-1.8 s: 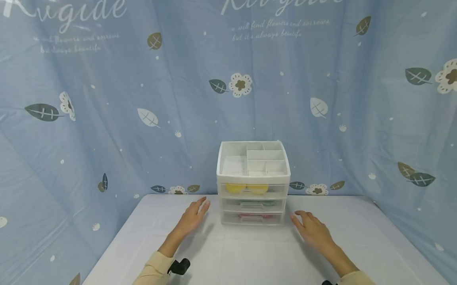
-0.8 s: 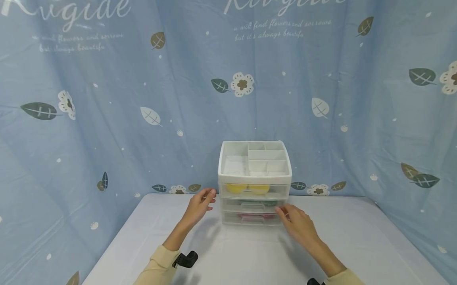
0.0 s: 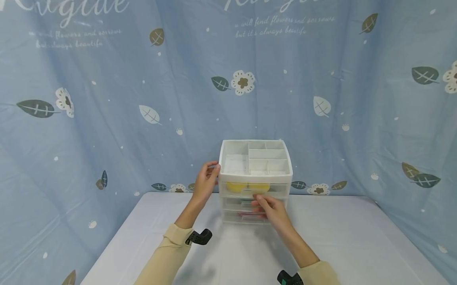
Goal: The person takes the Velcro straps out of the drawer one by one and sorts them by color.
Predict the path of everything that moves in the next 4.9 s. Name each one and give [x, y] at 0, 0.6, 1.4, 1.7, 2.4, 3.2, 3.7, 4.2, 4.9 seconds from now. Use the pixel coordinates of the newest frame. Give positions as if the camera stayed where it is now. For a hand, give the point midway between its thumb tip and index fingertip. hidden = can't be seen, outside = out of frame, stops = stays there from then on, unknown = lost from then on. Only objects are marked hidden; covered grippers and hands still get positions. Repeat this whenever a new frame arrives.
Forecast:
clear plastic drawer: [255, 189] [255, 189] [255, 189] [255, 189] [256, 192] [256, 201] [257, 206] stops
right hand: [254, 197] [257, 191] [256, 192] [256, 192] [257, 197] [260, 210] [259, 218] [259, 218] [252, 205]

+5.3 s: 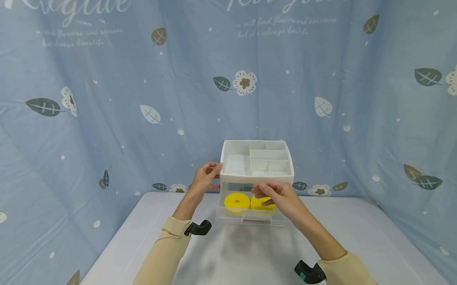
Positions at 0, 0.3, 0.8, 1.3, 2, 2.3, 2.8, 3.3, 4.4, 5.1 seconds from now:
yellow Velcro strap roll: [263, 203] [263, 203] [262, 202] [264, 203] [266, 202] [267, 201] [268, 201] [273, 198] [314, 203] [309, 220]
right hand: [253, 189] [252, 194] [251, 202] [255, 203] [256, 202] [256, 200] [257, 197] [263, 195] [303, 198] [305, 216]

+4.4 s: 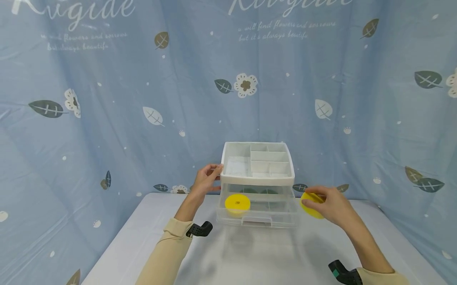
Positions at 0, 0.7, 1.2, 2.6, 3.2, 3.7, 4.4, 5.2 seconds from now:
yellow Velcro strap roll: [313, 204] [309, 221] [304, 218] hidden hidden hidden hidden [306, 213]
right hand: [303, 199] [305, 218] [300, 216] [297, 210] [297, 210] [297, 210] [295, 211] [294, 200]

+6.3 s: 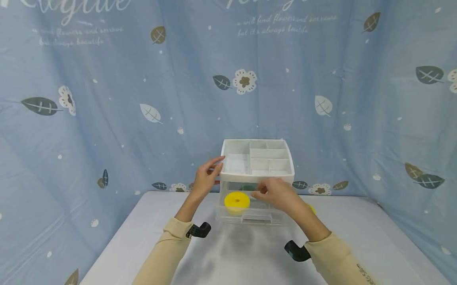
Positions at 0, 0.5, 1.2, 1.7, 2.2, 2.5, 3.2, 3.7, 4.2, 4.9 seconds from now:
yellow Velcro strap roll: [237, 202] [236, 202] [235, 203] [236, 203] [236, 203] [236, 203] [240, 201] [248, 196] [268, 195] [309, 197]
right hand: [252, 197] [233, 199] [226, 201] [228, 202] [229, 203] [230, 202] [231, 201] [239, 195] [259, 193] [303, 193]

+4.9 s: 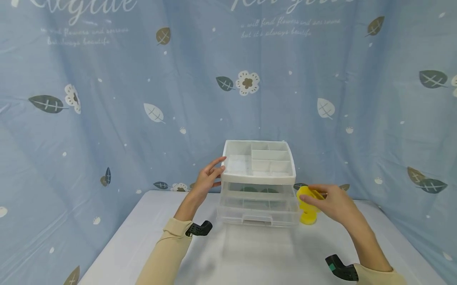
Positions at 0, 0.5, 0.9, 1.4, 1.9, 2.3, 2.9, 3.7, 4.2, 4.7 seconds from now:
yellow Velcro strap roll: [310, 199] [324, 216] [328, 221] [326, 216] [323, 213] [323, 214] [323, 214] [322, 216] hidden hidden
right hand: [305, 194] [320, 214] [325, 219] [324, 213] [321, 214] [321, 213] [322, 215] [316, 215] [303, 213] [298, 203]

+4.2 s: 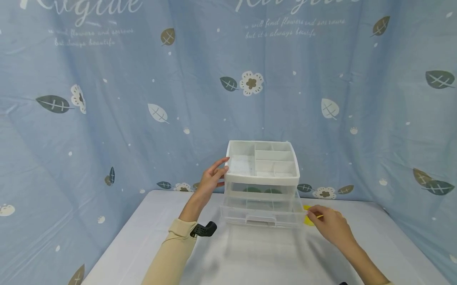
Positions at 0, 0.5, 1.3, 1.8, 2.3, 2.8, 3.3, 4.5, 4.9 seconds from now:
clear plastic drawer: [261, 208] [261, 208] [261, 208] [261, 208] [261, 208] [262, 208] [262, 207] [262, 196] [261, 191]
right hand: [307, 214] [303, 204] [262, 232] [259, 223] [261, 218] [264, 218] [266, 217] [264, 200] [263, 195]

